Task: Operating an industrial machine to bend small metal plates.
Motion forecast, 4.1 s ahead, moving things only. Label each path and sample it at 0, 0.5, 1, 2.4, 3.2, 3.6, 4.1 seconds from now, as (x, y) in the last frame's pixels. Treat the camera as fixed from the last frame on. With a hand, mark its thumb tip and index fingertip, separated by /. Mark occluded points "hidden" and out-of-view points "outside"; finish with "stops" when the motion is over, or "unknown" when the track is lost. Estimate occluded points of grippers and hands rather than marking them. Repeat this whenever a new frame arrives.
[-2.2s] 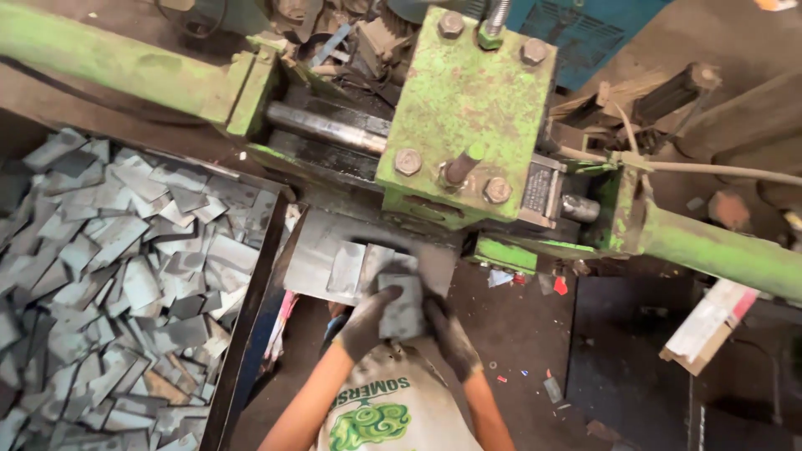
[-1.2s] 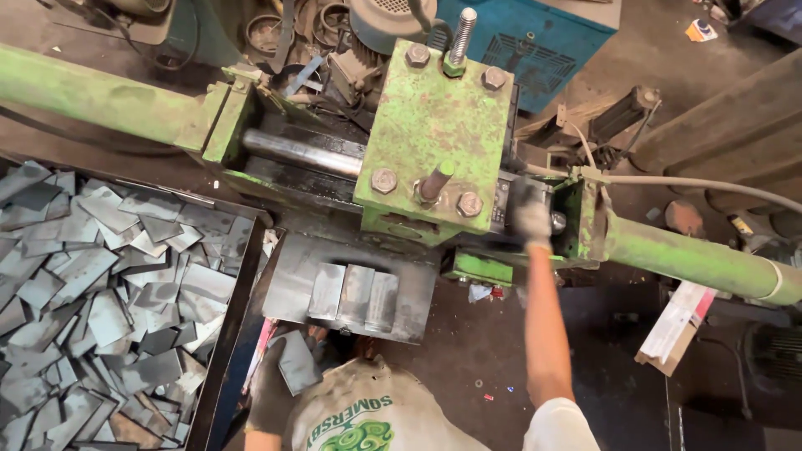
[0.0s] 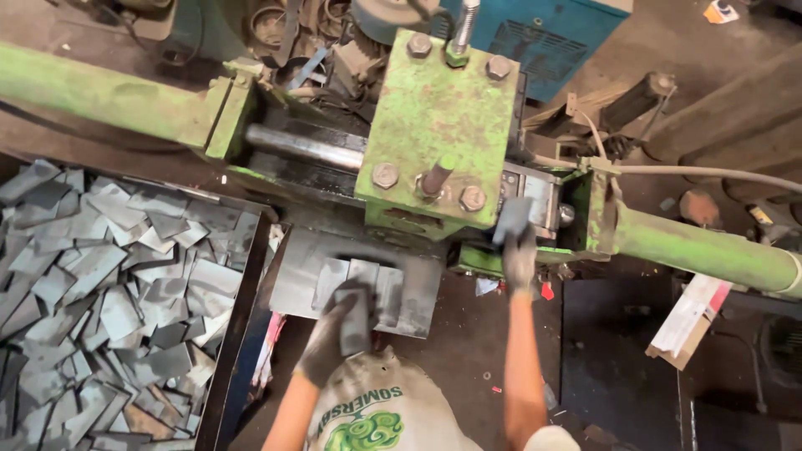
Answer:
small grey metal plate: (355, 321) (283, 338) hidden hidden hidden hidden hidden
small grey metal plate: (511, 220) (509, 193) stops
left hand: (354, 302)/(360, 286) (287, 324)/(287, 308) (326, 290)/(318, 277) (383, 295)/(374, 279) (320, 312)/(323, 304) (313, 295)/(315, 287) (311, 304)/(312, 296)
right hand: (508, 233)/(519, 219) (490, 191)/(483, 184) (476, 208)/(474, 193) (403, 338)/(398, 320) (481, 263)/(482, 257) (490, 267)/(499, 250) (463, 275)/(475, 267)

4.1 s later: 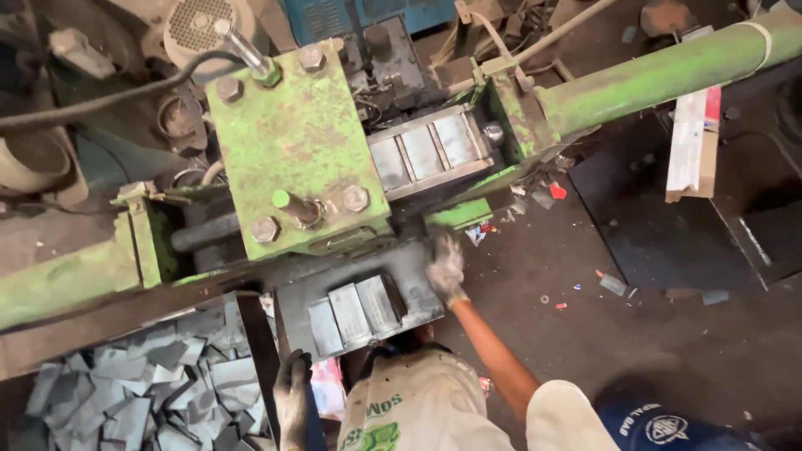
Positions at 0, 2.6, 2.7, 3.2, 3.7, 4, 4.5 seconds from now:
bunch of flat metal plates: hidden (106, 439) (116, 450) (222, 366) (177, 368) (176, 356) (184, 365)
left hand: (299, 363)/(301, 352) outside outside (206, 398)/(202, 389) (159, 375)/(186, 348) (155, 369)/(177, 345) (203, 394)/(192, 368)

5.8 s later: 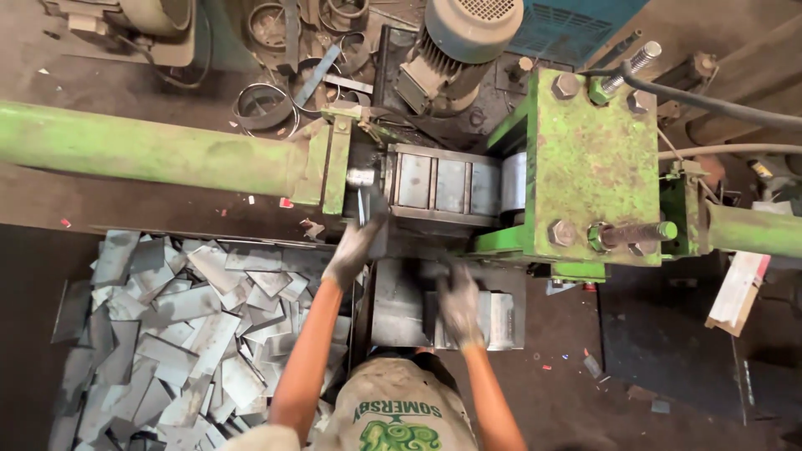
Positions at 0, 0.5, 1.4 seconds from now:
bunch of flat metal plates: (372, 219) (354, 339) (376, 252)
left hand: (381, 217)/(383, 219) (352, 329)/(364, 326) (379, 241)/(391, 253)
right hand: (441, 277)/(449, 258) (457, 210)/(460, 179) (419, 243)/(423, 222)

